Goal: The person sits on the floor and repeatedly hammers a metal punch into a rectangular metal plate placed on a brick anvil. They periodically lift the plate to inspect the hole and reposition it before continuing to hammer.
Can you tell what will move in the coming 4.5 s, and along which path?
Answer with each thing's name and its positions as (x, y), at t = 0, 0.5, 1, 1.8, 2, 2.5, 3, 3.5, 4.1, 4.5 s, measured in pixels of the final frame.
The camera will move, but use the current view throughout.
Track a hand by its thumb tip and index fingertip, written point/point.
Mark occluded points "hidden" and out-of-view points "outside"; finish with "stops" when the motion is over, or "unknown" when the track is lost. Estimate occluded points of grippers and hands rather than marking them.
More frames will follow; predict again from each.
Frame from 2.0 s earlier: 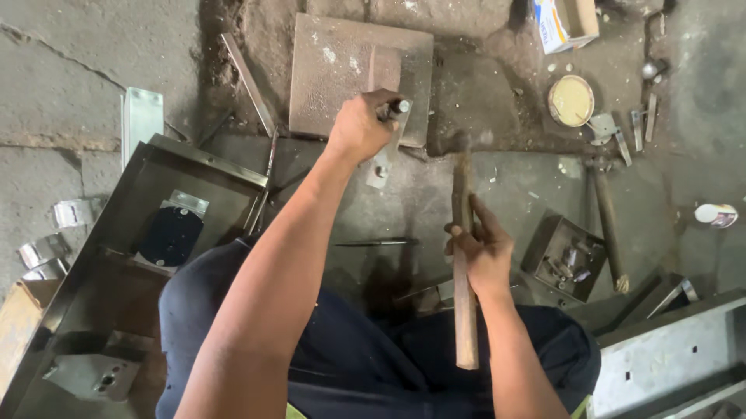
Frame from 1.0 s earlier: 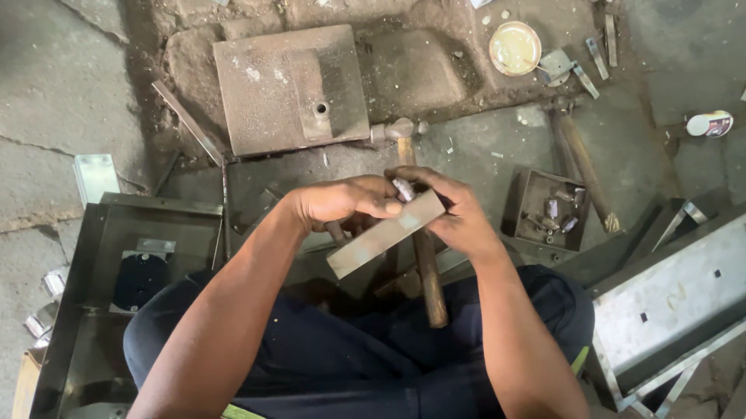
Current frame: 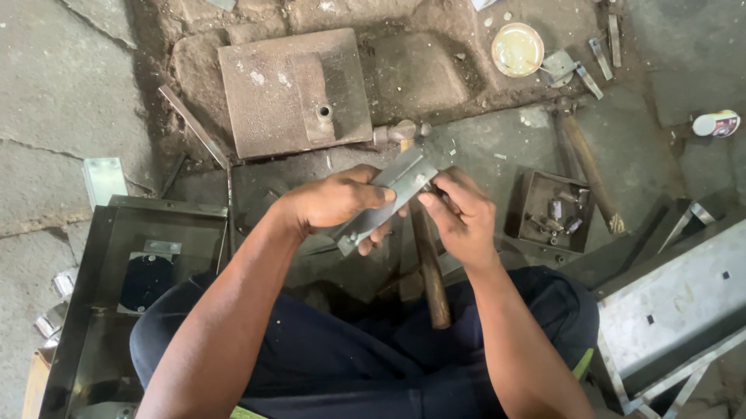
wooden-handled ball-peen hammer: (420, 221) (420, 221) (420, 221) (420, 221) (420, 221) (413, 163) (346, 126) (349, 131) (400, 158) (413, 177)
rectangular metal plate with pins: (387, 200) (400, 221) (409, 223) (376, 186) (310, 121) (285, 107) (284, 110) (287, 113) (185, 39) (165, 25)
left hand: (393, 196)/(400, 211) (416, 210)/(405, 240) (426, 207)/(418, 242) (386, 182)/(392, 198) (313, 111)/(319, 121) (287, 94)/(294, 108) (290, 90)/(296, 109) (291, 100)/(304, 110) (181, 24)/(217, 53) (166, 16)/(204, 47)
right hand: (423, 194)/(429, 179) (436, 212)/(446, 212) (449, 206)/(444, 200) (491, 169)/(460, 177) (420, 194)/(433, 184) (411, 202)/(424, 147) (360, 159)/(348, 105) (362, 161)/(351, 107) (394, 171)/(408, 123) (404, 170)/(423, 139)

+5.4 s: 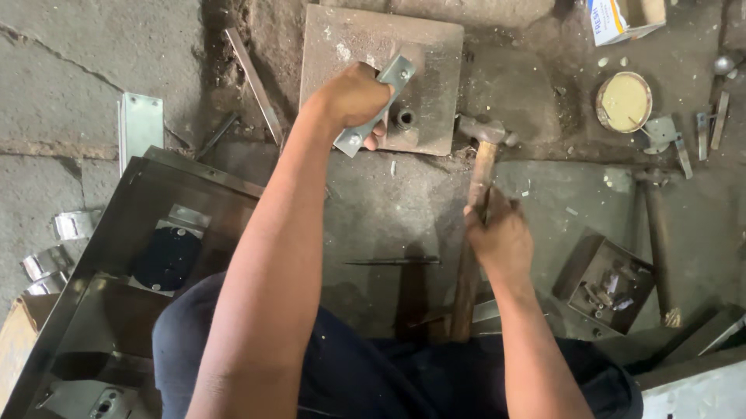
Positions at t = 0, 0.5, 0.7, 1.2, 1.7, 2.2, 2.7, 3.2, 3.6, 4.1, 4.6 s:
wooden-handled ball-peen hammer: (477, 209) (472, 219) (479, 212) (496, 158) (473, 137) (558, 146) (710, 218) outside outside outside (739, 271)
rectangular metal plate with pins: (375, 106) (377, 106) (383, 108) (387, 107) (385, 105) (388, 101) (389, 106) (392, 102) (394, 110) stops
left hand: (379, 94)/(382, 106) (382, 94)/(387, 106) (380, 97)/(388, 105) (384, 95)/(394, 107) (391, 111)/(395, 126) (383, 96)/(398, 112) (388, 99)/(397, 107) (387, 99)/(399, 109) (393, 105)/(399, 102) (395, 105)/(404, 118) (409, 118)/(408, 128)
right hand: (470, 209)/(496, 181) (439, 144)/(473, 112) (471, 190)/(496, 181) (492, 180)/(519, 121) (478, 160)/(490, 106) (527, 209)/(552, 159) (603, 187)/(612, 183) (576, 170)/(586, 162) (631, 181)/(662, 174) (628, 181)/(671, 176) (594, 207)/(622, 198)

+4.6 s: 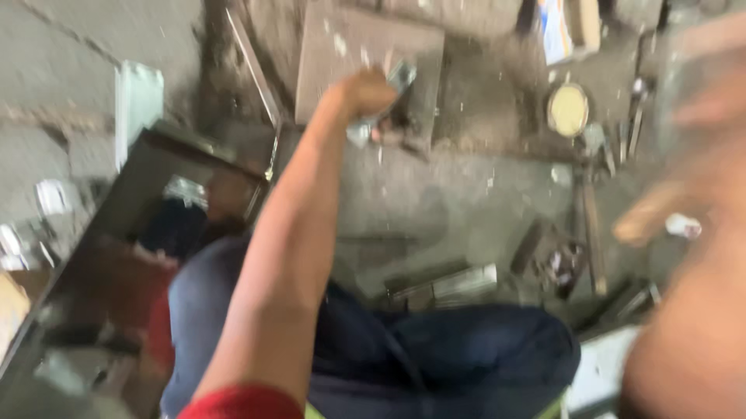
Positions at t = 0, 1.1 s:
wooden-handled ball-peen hammer: (655, 212) (690, 195)
left hand: (391, 112)/(388, 121) (375, 96)/(384, 107)
right hand: (550, 183)/(569, 178) (575, 169)/(602, 163)

